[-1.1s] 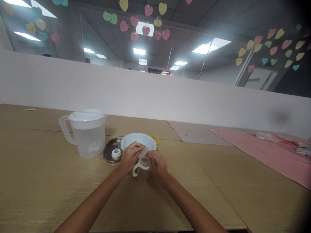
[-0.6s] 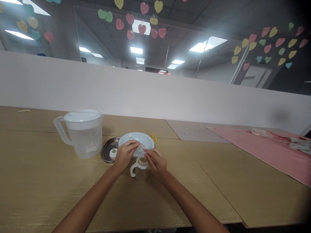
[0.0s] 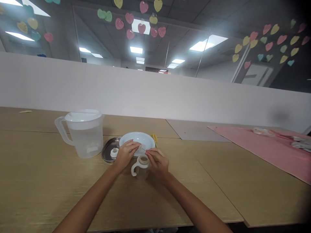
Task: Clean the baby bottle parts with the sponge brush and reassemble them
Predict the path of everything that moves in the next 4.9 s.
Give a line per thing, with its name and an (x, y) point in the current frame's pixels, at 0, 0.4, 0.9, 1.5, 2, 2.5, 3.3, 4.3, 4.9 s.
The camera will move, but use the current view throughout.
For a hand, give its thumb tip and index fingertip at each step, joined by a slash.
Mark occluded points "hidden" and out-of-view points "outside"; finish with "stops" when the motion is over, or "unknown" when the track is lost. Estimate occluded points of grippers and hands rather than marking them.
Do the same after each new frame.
clear silicone bottle nipple: (141, 150) (138, 149) (133, 144) (135, 143) (129, 136) (138, 143) (120, 140) hidden (146, 158)
white bottle collar ring: (114, 153) (114, 153) (114, 153) (114, 153) (114, 153) (114, 153) hidden (114, 138) (147, 160)
left hand: (138, 147)/(142, 146) (136, 146)/(139, 145) (130, 143)/(133, 141) (135, 144)/(137, 145) (135, 140)/(138, 140) (142, 148)/(144, 147) (130, 144)/(134, 143) (115, 136)/(111, 139) (141, 160)/(145, 158)
right hand: (148, 153)/(144, 153) (150, 156)/(147, 156) (162, 155)/(160, 153) (155, 145)/(154, 147) (153, 147)/(152, 148) (152, 147)/(151, 148) (151, 148)/(150, 149) (158, 144)/(156, 144) (142, 166)/(146, 151)

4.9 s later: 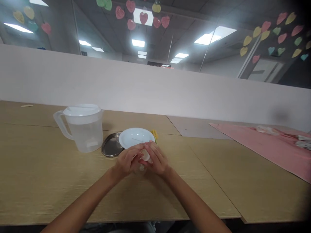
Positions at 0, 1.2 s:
right hand: (140, 162)/(144, 148) (143, 156)/(146, 145)

